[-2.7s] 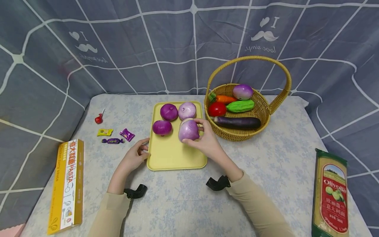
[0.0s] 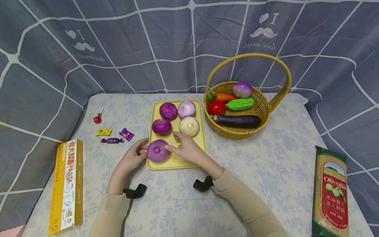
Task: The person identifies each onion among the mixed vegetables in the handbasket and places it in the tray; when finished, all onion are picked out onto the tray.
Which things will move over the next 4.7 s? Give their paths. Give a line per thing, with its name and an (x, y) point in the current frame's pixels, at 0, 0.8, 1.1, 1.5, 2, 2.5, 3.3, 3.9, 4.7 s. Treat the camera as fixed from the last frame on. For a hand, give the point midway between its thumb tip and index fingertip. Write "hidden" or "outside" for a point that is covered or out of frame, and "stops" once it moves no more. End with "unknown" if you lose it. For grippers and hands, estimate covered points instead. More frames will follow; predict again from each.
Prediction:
right hand: (167, 139) (171, 139) (176, 137) (198, 124) (233, 96) (246, 80) (243, 85) (242, 89) (241, 92)

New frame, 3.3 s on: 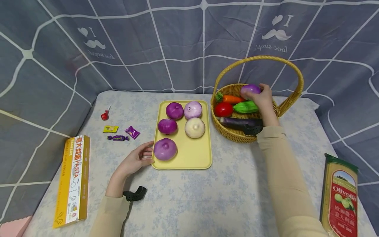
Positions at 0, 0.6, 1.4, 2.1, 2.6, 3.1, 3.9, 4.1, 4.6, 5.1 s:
purple and white onion: (251, 92) (251, 92) (249, 96) (216, 120) (195, 140) (195, 145) stops
right hand: (252, 87) (251, 91) (250, 95) (218, 119) (197, 139) stops

